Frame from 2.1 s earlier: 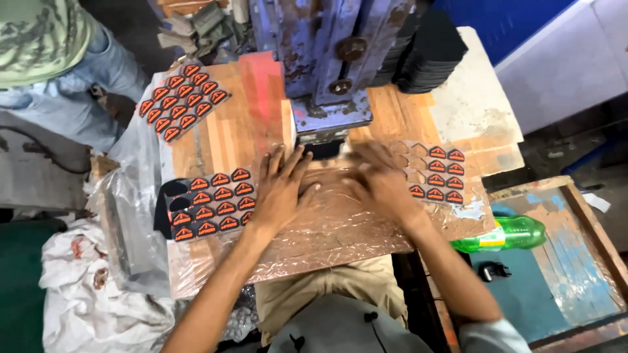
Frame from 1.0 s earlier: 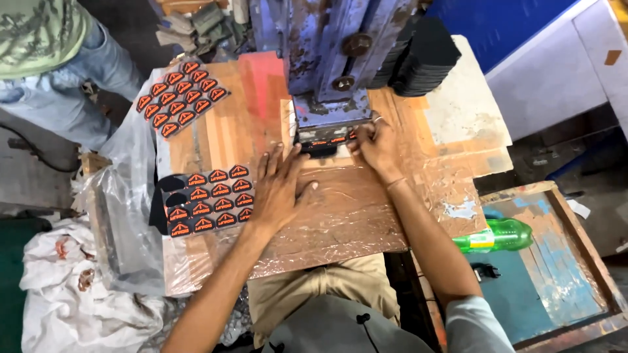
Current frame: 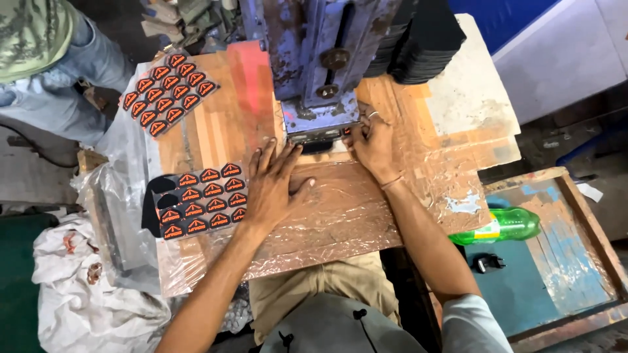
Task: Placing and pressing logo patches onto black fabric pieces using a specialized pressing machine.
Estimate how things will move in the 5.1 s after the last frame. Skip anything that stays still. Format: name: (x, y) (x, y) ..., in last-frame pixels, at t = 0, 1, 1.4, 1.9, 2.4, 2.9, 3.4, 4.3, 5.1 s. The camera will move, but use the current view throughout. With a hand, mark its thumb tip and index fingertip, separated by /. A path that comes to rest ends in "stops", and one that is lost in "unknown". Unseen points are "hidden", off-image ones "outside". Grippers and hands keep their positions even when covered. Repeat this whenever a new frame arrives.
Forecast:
clear sheet of orange logo patches: (339, 129) (333, 137) (333, 137) (333, 137) (333, 137) (332, 130) (232, 183) (197, 192) (197, 192)
clear sheet of orange logo patches: (202, 202) (287, 208) (271, 233) (420, 178) (411, 169) (441, 168) (428, 173) stops
black fabric piece: (158, 204) (256, 206) (267, 191) (263, 195) hidden hidden hidden hidden hidden
black fabric piece: (317, 146) (317, 146) (317, 146) (317, 146) (317, 146) (319, 140) (219, 199) (185, 214) (185, 214)
black fabric piece: hidden hidden hidden hidden hidden hidden (424, 26) (334, 186) (339, 183)
left hand: (312, 181)/(297, 146) (279, 227)/(262, 193) (276, 201)/(259, 181) (277, 211)/(242, 165) (141, 224)/(108, 221) (316, 139)/(284, 94) (236, 217)/(214, 176) (59, 276)/(52, 241) (105, 283)/(112, 241)
right hand: (357, 124)/(353, 101) (320, 198)/(313, 160) (325, 199)/(322, 185) (435, 184)/(434, 175) (435, 165)/(442, 167) (461, 163)/(487, 154) (440, 56)/(444, 45) (347, 219)/(348, 207) (350, 212)/(351, 200)

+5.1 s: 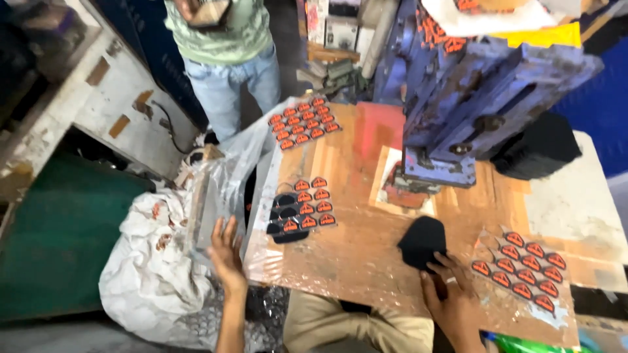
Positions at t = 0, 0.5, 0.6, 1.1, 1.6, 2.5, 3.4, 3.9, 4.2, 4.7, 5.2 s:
clear sheet of orange logo patches: (302, 206) (302, 206) (302, 206) (302, 206) (302, 206) (302, 206) (302, 206) (302, 206) (302, 206) (259, 216) (377, 234)
clear sheet of orange logo patches: (520, 269) (520, 269) (520, 269) (520, 269) (521, 267) (405, 232) (451, 182) (452, 184) (451, 185) (447, 191) (447, 191)
black fabric piece: (286, 219) (286, 219) (286, 219) (286, 219) (286, 219) (286, 219) (286, 219) (286, 219) (286, 219) (239, 229) (362, 238)
black fabric piece: (424, 243) (420, 237) (411, 212) (403, 196) stops
left hand: (208, 247)/(219, 218) (354, 234)/(343, 197) (380, 231)/(371, 190) (388, 223)/(385, 191) (386, 223)/(388, 195) (368, 230)/(382, 197) (391, 225)/(392, 192) (391, 223)/(391, 190) (393, 223)/(392, 191) (255, 232)/(249, 221) (351, 232)/(328, 184)
right hand: (424, 274)/(429, 264) (407, 295)/(430, 259) (398, 271)/(419, 230) (410, 226)/(417, 199) (533, 274)/(566, 287) (435, 250)/(435, 237) (461, 187)/(464, 171) (460, 184)/(463, 171) (460, 184)/(463, 170) (479, 261)/(482, 246) (403, 241)/(408, 230)

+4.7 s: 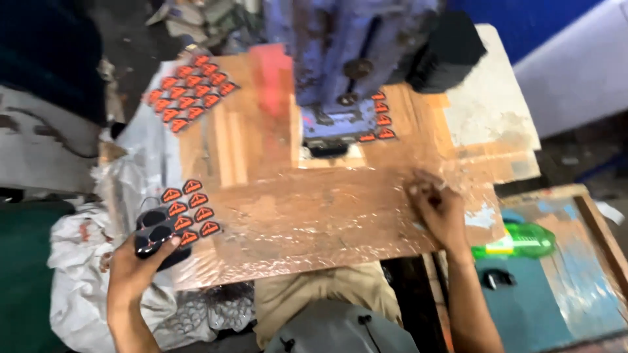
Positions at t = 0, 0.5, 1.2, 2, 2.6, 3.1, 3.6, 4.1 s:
clear sheet of orange logo patches: (179, 218) (314, 194) (414, 209) (438, 179) (440, 181) (440, 181) (440, 181) (481, 196)
clear sheet of orange logo patches: (373, 120) (373, 120) (373, 120) (368, 128) (292, 170) (218, 172) stops
black fabric piece: (160, 240) (290, 213) (296, 211) hidden hidden hidden hidden hidden
black fabric piece: (328, 150) (328, 150) (328, 150) (327, 144) (258, 189) (187, 185) stops
black fabric piece: hidden hidden hidden hidden (454, 35) (332, 180) (329, 141) (330, 142)
left hand: (179, 238)/(171, 226) (275, 211)/(237, 164) (315, 200)/(314, 191) (334, 138)/(314, 102) (270, 199)/(249, 156) (222, 188)/(176, 157) (322, 174)/(312, 139) (320, 178)/(313, 146)
right hand: (414, 192)/(415, 175) (341, 193)/(343, 181) (419, 224)/(416, 215) (453, 180)/(455, 169) (465, 69)/(467, 50) (339, 238)/(349, 195) (341, 171)/(344, 140) (497, 200)/(503, 206)

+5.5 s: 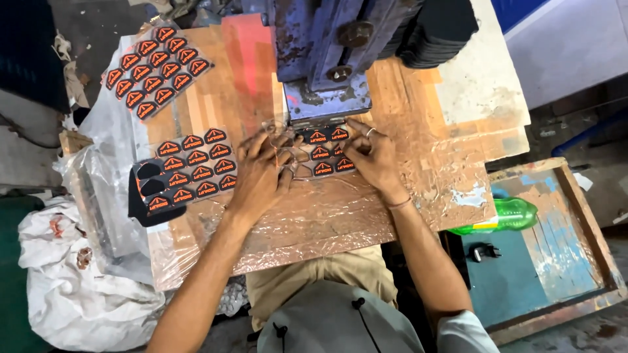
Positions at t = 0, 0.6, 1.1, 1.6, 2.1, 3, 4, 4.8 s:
clear sheet of orange logo patches: (316, 153) (311, 154) (311, 154) (311, 154) (311, 154) (316, 149) (188, 203) (188, 203)
clear sheet of orange logo patches: (186, 175) (183, 175) (297, 205) (357, 184) (400, 170) (432, 171) (432, 171) (466, 182)
black fabric piece: (153, 194) (150, 195) (242, 225) (269, 200) (162, 190) hidden hidden hidden
black fabric piece: (320, 134) (320, 134) (320, 134) (320, 134) (320, 134) (316, 127) (182, 160) (182, 160)
black fabric piece: hidden hidden hidden hidden hidden (446, 9) (314, 132) (321, 129)
left hand: (293, 166)/(299, 143) (167, 203)/(122, 187) (257, 239)/(232, 194) (270, 161)/(276, 178) (207, 199)/(207, 182) (310, 127)/(299, 94) (304, 159)/(284, 118) (307, 169)/(297, 134)
right hand: (344, 146)/(350, 120) (380, 194)/(381, 171) (314, 222)/(309, 200) (336, 283)/(326, 281) (423, 170)/(434, 154) (445, 62)/(474, 18) (320, 172)/(333, 128) (471, 182)/(493, 176)

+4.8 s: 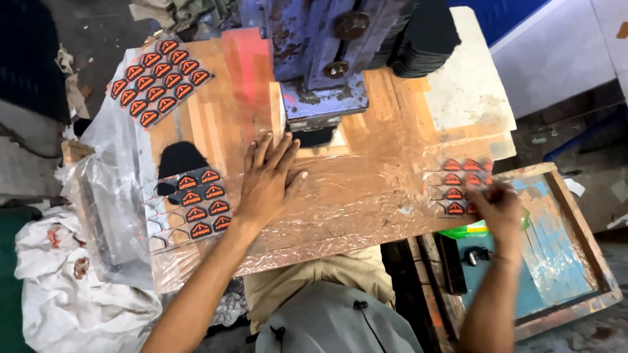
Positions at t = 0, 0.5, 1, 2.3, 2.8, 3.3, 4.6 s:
clear sheet of orange logo patches: (188, 208) (188, 208) (188, 208) (229, 218) (323, 202) (413, 187) (423, 161)
clear sheet of orange logo patches: (459, 188) (322, 163) (331, 150) (344, 154) (344, 154) (344, 154) (241, 210)
black fabric piece: (182, 166) (182, 166) (182, 166) (182, 206) (294, 185) (92, 207) hidden
black fabric piece: (314, 136) (314, 136) (314, 136) (314, 136) (314, 136) (314, 136) (209, 173)
left hand: (304, 175)/(295, 142) (299, 181)/(294, 152) (296, 173)/(295, 142) (252, 216)/(248, 195) (301, 172)/(299, 164) (105, 207)/(86, 195) (219, 185)/(219, 188)
right hand: (465, 189)/(485, 182) (359, 167)/(360, 141) (357, 149)/(367, 118) (359, 212)/(364, 184) (318, 206)/(319, 202) (437, 171)/(443, 158) (412, 95)/(411, 87)

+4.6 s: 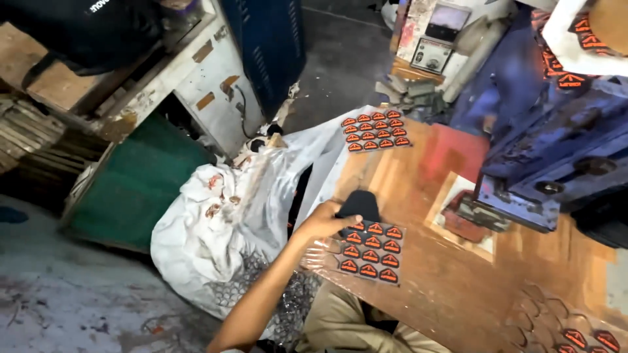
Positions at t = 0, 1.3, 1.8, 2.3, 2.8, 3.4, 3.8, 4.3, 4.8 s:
clear sheet of orange logo patches: (559, 324) (559, 324) (559, 324) (559, 324) (559, 324) (570, 319) outside (469, 241) (467, 236)
clear sheet of orange logo patches: (365, 251) (372, 225) stops
black fabric piece: (358, 211) (364, 197) stops
black fabric piece: hidden (414, 259) (455, 256) (466, 243) (470, 235) stops
black fabric piece: hidden (605, 282) (618, 278) stops
left hand: (359, 223)/(355, 225) (398, 250)/(398, 234) (425, 268)/(425, 259) (442, 262)/(452, 234) (449, 234)/(454, 223) (442, 254)/(452, 228) (439, 256)/(452, 231) (439, 252)/(456, 229) (439, 249)/(453, 229)
right hand: (576, 270)/(579, 261) (613, 314)/(611, 306) (573, 313)/(579, 300) (445, 291)/(476, 262) (464, 262)/(486, 241) (539, 327)/(583, 327) outside (496, 259)/(507, 241) (488, 257)/(505, 241)

